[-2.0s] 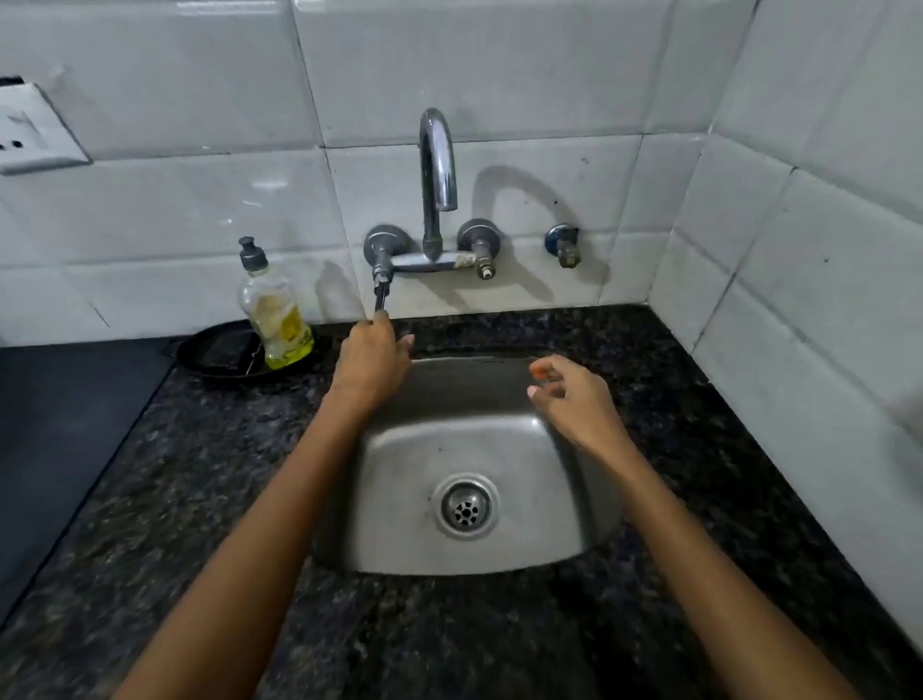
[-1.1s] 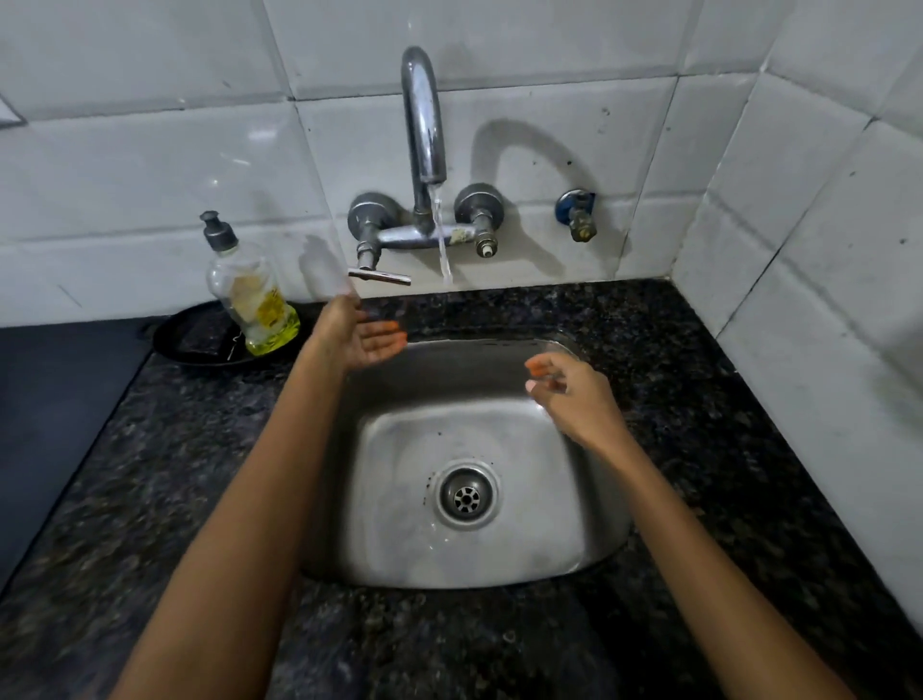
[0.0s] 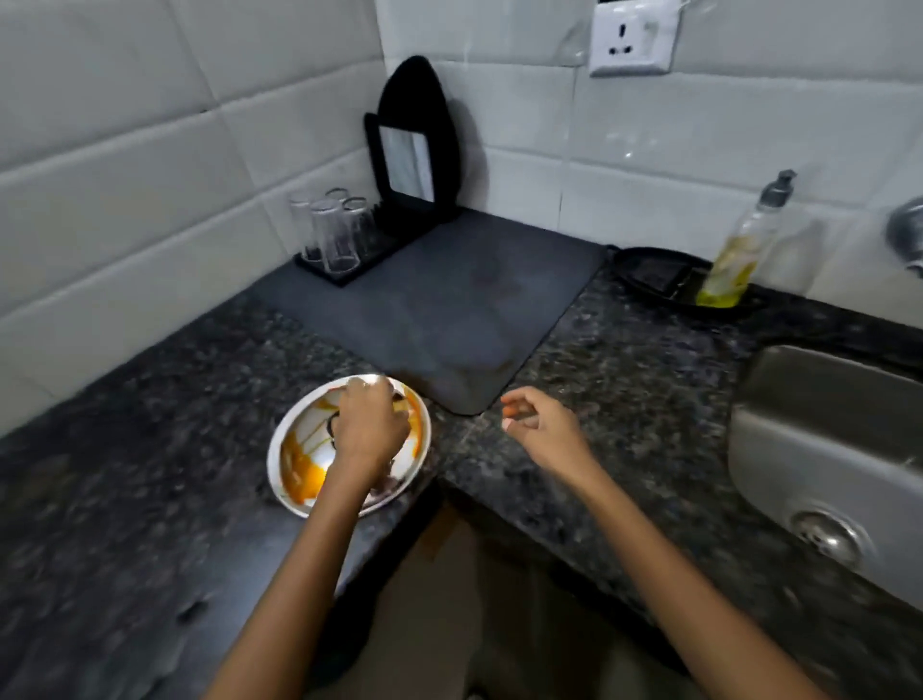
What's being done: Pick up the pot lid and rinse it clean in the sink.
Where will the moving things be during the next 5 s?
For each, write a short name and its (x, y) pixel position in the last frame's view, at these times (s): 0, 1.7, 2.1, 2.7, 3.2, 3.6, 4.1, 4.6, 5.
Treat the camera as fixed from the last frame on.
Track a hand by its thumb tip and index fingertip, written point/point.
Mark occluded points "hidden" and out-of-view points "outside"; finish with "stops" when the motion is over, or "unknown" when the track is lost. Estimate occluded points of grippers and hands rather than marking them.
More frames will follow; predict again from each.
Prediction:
round steel-rimmed pot lid with black knob: (349, 445) outside outside outside outside outside outside outside outside
left hand: (399, 413)/(387, 396) (838, 386)/(910, 397) outside/(894, 418) (841, 414)/(870, 409) (843, 422)/(863, 413) (850, 425)/(879, 418) (837, 420)/(865, 412) (849, 416)/(875, 410) (816, 412)/(842, 412)
right hand: (504, 423)/(502, 403) outside outside outside outside outside outside outside outside

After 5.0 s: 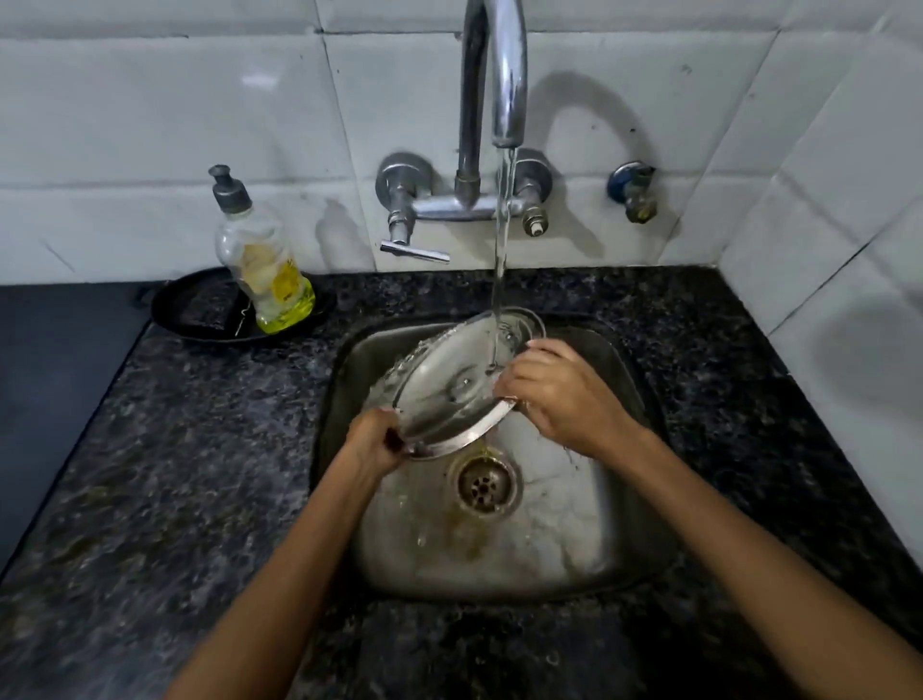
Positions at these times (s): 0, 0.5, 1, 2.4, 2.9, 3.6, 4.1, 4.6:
round steel-rimmed pot lid with black knob: (464, 385) (477, 363) (488, 398) (482, 390) (485, 389) (490, 444) (502, 418) (512, 414)
left hand: (396, 412)/(408, 408) (430, 330)/(437, 339) (465, 350)/(476, 337) (454, 341)/(467, 334) (461, 318)/(467, 345) (442, 425)/(462, 431) (425, 405)/(437, 390) (435, 412)/(443, 392)
right hand: (514, 396)/(495, 392) (514, 289)/(529, 312) (493, 311)/(510, 326) (485, 299)/(502, 314) (460, 318)/(489, 320) (540, 461)/(516, 462) (494, 389)/(503, 344) (490, 375)/(501, 330)

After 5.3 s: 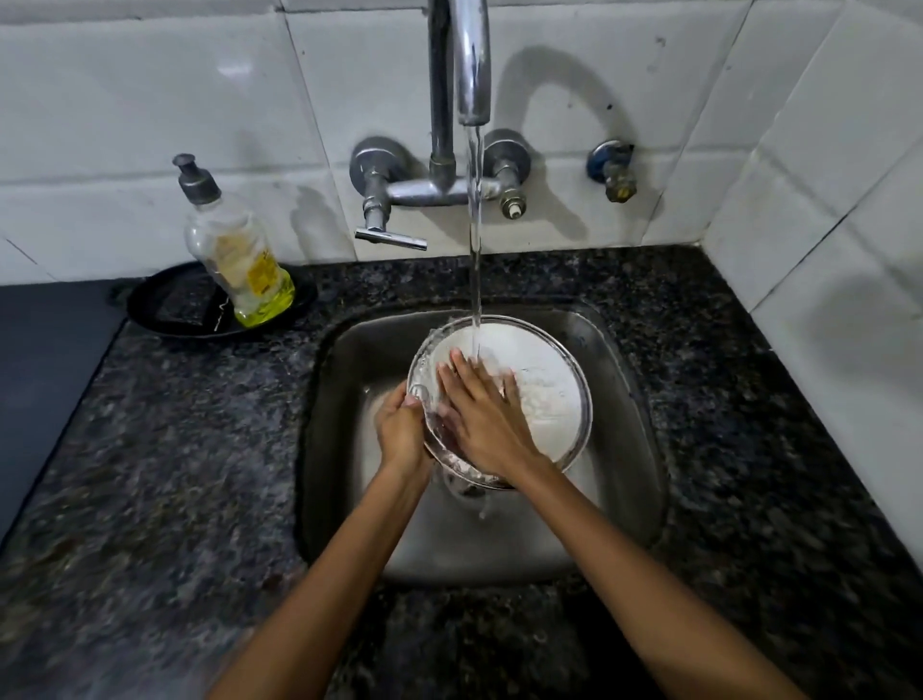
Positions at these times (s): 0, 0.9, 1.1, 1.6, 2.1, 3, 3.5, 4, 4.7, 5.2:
round steel-rimmed pot lid with black knob: (500, 400) (448, 380) (435, 377) (509, 383) (468, 355) (506, 347) (503, 346) (473, 321) (489, 248) (497, 244)
chrome faucet lever handle: (391, 238) (391, 238) (391, 238) (391, 238) (393, 239) (377, 210) (375, 245) stops
left hand: (425, 403)/(435, 378) (385, 343)/(403, 375) (388, 355)/(397, 359) (465, 308)/(476, 318) (404, 217)/(348, 226) (382, 263)/(390, 188) (488, 375)/(474, 363) (406, 291)/(400, 283) (392, 214)/(400, 184) (393, 213)/(400, 190)
right hand: (444, 406)/(443, 363) (447, 324)/(447, 336) (457, 326)/(447, 328) (536, 323)/(526, 328) (496, 312)/(478, 298) (551, 302)/(538, 287) (514, 315)/(524, 293) (559, 304)/(575, 253) (595, 225)/(590, 199) (605, 221)/(600, 199)

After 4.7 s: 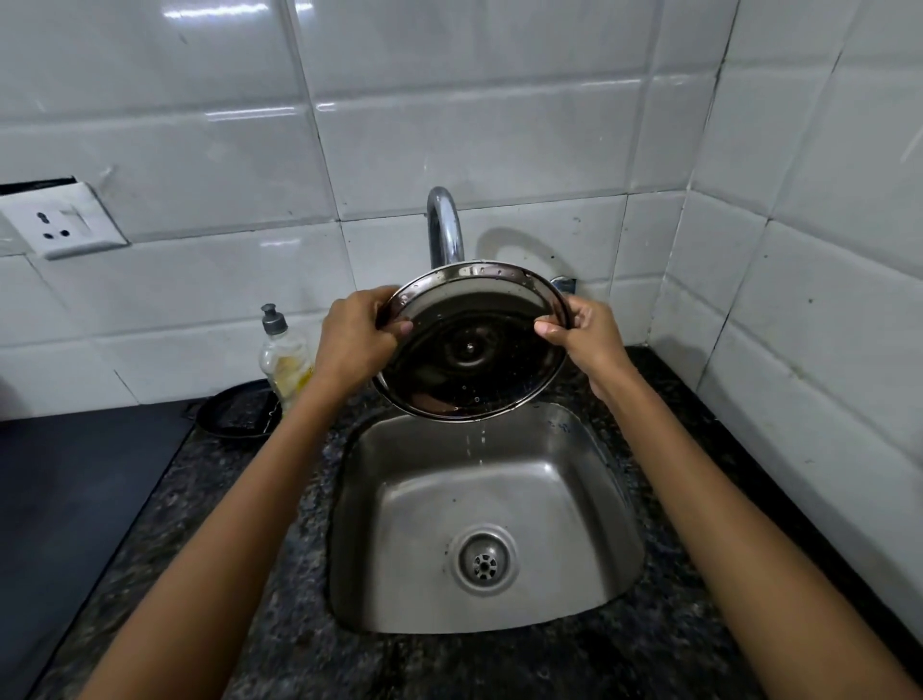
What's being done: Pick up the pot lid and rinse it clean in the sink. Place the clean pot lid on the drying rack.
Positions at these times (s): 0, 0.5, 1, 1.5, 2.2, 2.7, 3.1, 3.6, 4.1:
round steel-rimmed pot lid with black knob: (470, 342) (474, 338) (479, 338) (490, 340) (446, 441) (196, 506) outside outside outside
left hand: (409, 324)/(413, 308) (410, 323)/(413, 310) (416, 320)/(418, 303) (429, 323)/(428, 306) (400, 432)/(395, 425) (12, 513)/(70, 515) outside outside outside
right hand: (536, 324)/(531, 310) (541, 321)/(537, 309) (546, 321)/(541, 307) (554, 322)/(549, 304) (493, 497)/(488, 367) (247, 485)/(245, 486) outside outside outside

